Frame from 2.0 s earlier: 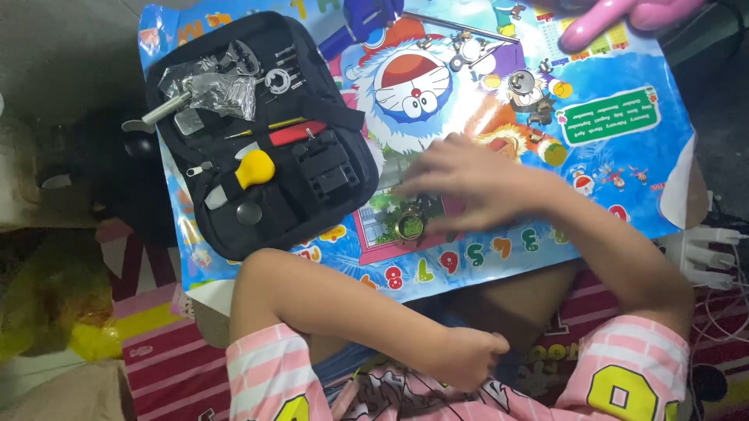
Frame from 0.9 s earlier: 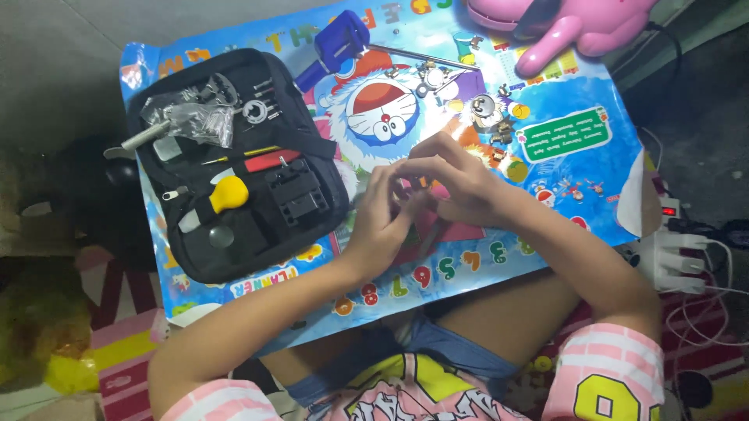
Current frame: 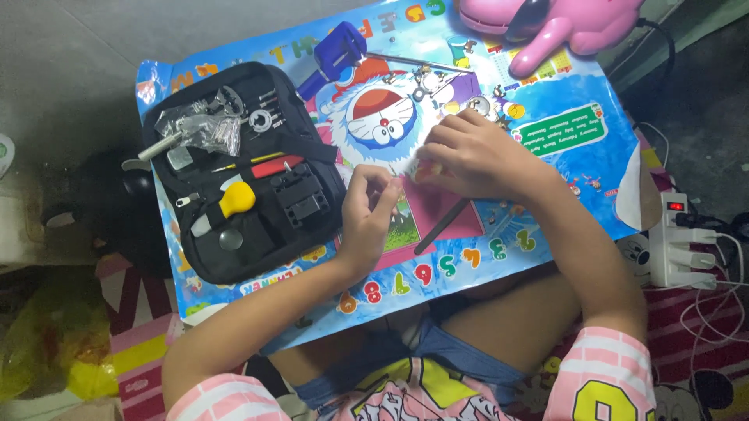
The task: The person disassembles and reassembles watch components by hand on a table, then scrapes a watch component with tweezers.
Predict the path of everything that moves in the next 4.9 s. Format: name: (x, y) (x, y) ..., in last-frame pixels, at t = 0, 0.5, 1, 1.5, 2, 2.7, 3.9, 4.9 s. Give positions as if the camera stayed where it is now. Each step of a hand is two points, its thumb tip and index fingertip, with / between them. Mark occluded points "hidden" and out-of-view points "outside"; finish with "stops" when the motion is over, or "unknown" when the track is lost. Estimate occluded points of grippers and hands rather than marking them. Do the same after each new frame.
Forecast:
gold round watch case: (434, 171) (449, 169) (432, 175) (413, 182) (396, 178) (389, 168) (400, 182) (400, 185)
left hand: (396, 179)/(391, 189) (397, 180)/(391, 187) (425, 198)/(413, 195) (413, 192)/(410, 172) (396, 179)/(406, 180) (392, 170)/(397, 166) (412, 183)/(412, 168) (413, 186)/(414, 174)
right hand: (419, 179)/(429, 157) (463, 193)/(449, 160) (415, 181)/(392, 173) (400, 235)/(396, 208) (420, 173)/(406, 145) (467, 107)/(459, 109) (511, 140)/(508, 125) (508, 106)/(507, 100)

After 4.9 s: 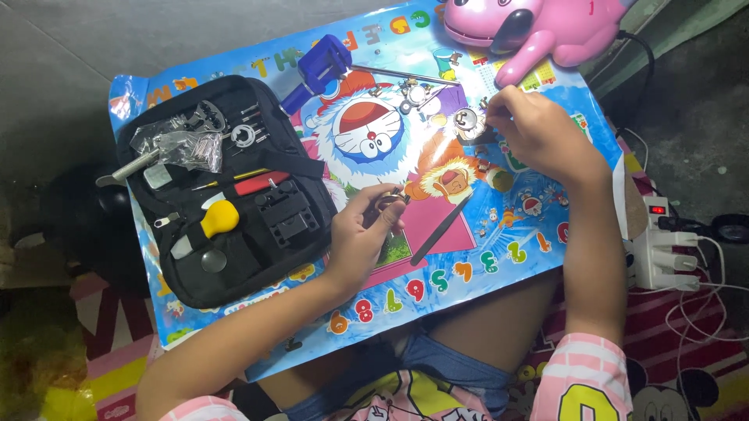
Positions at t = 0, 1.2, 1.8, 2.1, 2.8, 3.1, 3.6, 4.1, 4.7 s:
small metal watch band link: hidden (480, 149) (480, 149) (480, 149) (480, 149) (480, 149) (481, 146) (450, 166) (406, 193)
right hand: (495, 119)/(493, 114) (502, 145)/(496, 132) (515, 145)/(499, 133) (510, 144)/(498, 136) (511, 143)/(502, 138) (503, 135)/(503, 129) (488, 158)/(481, 137) (445, 167)/(445, 164) (410, 195)/(415, 202)

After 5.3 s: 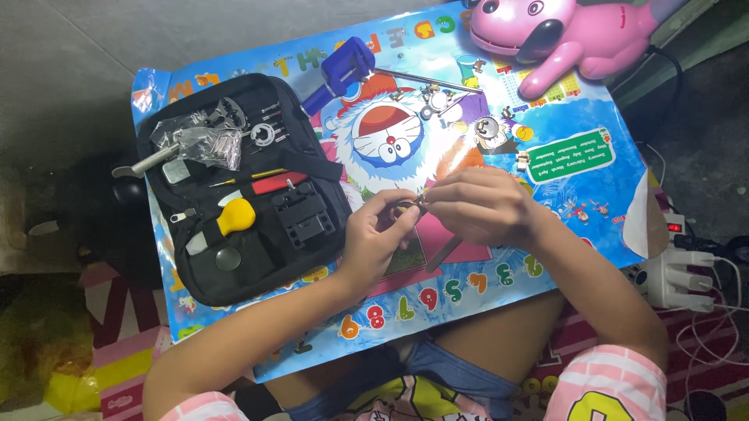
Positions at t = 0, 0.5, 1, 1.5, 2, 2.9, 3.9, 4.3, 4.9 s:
right hand: (435, 206)/(431, 212) (429, 193)/(421, 189) (427, 194)/(424, 191) (427, 195)/(425, 194) (431, 197)/(429, 200) (430, 196)/(427, 199) (426, 200)/(425, 204) stops

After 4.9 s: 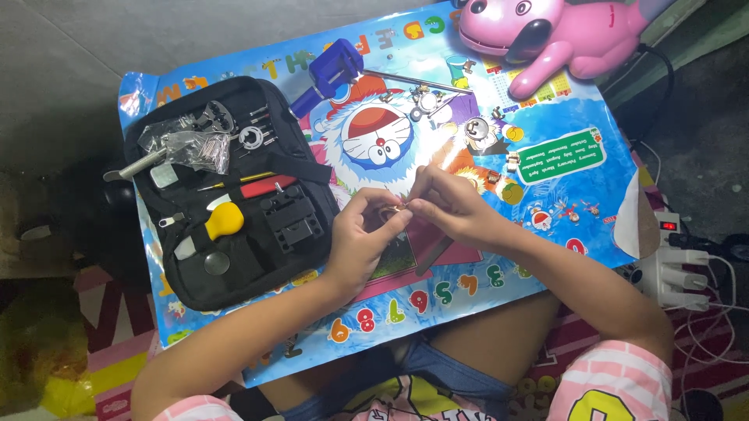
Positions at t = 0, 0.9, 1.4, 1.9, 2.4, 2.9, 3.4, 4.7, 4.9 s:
gold round watch case: (390, 213) (387, 213) (390, 213) (394, 216) (394, 215) (396, 220) (398, 226) hidden hidden
small metal watch band link: (405, 205) (403, 206) (410, 206) (413, 210) (414, 210) (419, 214) (422, 221) hidden hidden
left hand: (410, 215)/(399, 206) (412, 215)/(399, 207) (412, 216)/(399, 210) (407, 222)/(399, 208) (411, 222)/(403, 208) (416, 227)/(408, 212) (419, 233)/(411, 219) (449, 339)/(453, 337) (449, 342)/(454, 338)
right hand: (414, 202)/(415, 209) (409, 203)/(410, 208) (432, 163)/(422, 168) (488, 98)/(482, 91) (496, 109)/(487, 92) (495, 91)/(486, 88) (461, 108)/(464, 101) (408, 202)/(394, 193) (414, 197)/(403, 190)

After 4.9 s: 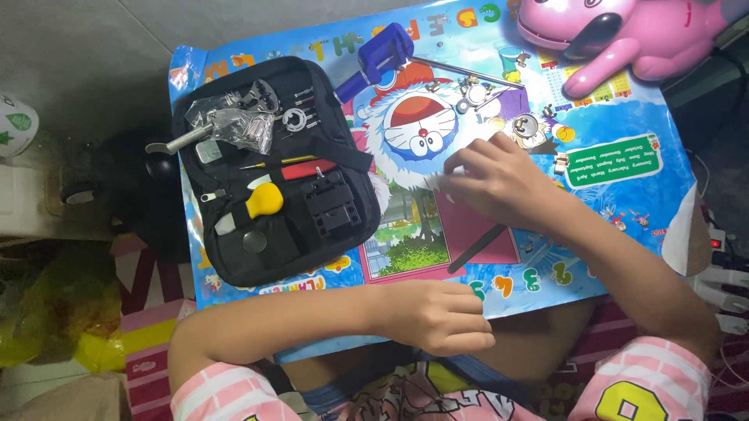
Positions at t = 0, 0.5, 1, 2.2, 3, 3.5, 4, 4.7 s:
gold round watch case: hidden (470, 282) (470, 279) (462, 254) (460, 252) (459, 252) (453, 247) (437, 231)
small metal watch band link: hidden (490, 290) (490, 287) (484, 258) hidden hidden (474, 250) (465, 236)
left hand: (480, 339)/(486, 336) (486, 287)/(488, 281) (485, 285)/(487, 275) (482, 265)/(466, 245) (483, 262)/(451, 251) (476, 264)/(459, 254) (473, 265)/(450, 249) (458, 245)/(423, 228)
right hand: (452, 191)/(442, 183) (468, 150)/(472, 157) (463, 158)/(465, 158) (492, 246)/(499, 248) (492, 241)/(503, 246) (491, 248)/(478, 239) (480, 247)/(478, 242) (468, 251)/(459, 234)

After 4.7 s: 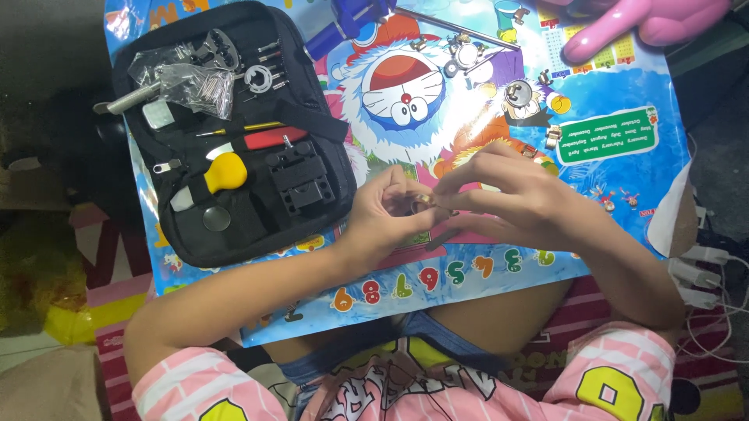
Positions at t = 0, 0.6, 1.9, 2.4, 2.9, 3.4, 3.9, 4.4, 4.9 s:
small metal watch band link: (446, 210) (447, 206) (448, 207) (439, 190) (439, 194) (439, 198) (439, 201) (443, 205) (446, 204)
left hand: (438, 219)/(401, 202) (439, 199)/(393, 204) (439, 207)/(396, 207) (433, 192)/(393, 202) (436, 207)/(413, 210) (432, 205)/(427, 211) (437, 208)/(429, 197) (436, 213)/(434, 201) (438, 212)/(437, 203)
right hand: (448, 226)/(439, 208) (441, 205)/(440, 196) (443, 209)/(445, 198) (449, 195)/(450, 183) (454, 185)/(461, 192) (447, 188)/(449, 194) (463, 155)/(461, 159) (532, 50)/(529, 18) (520, 41)/(518, 33)

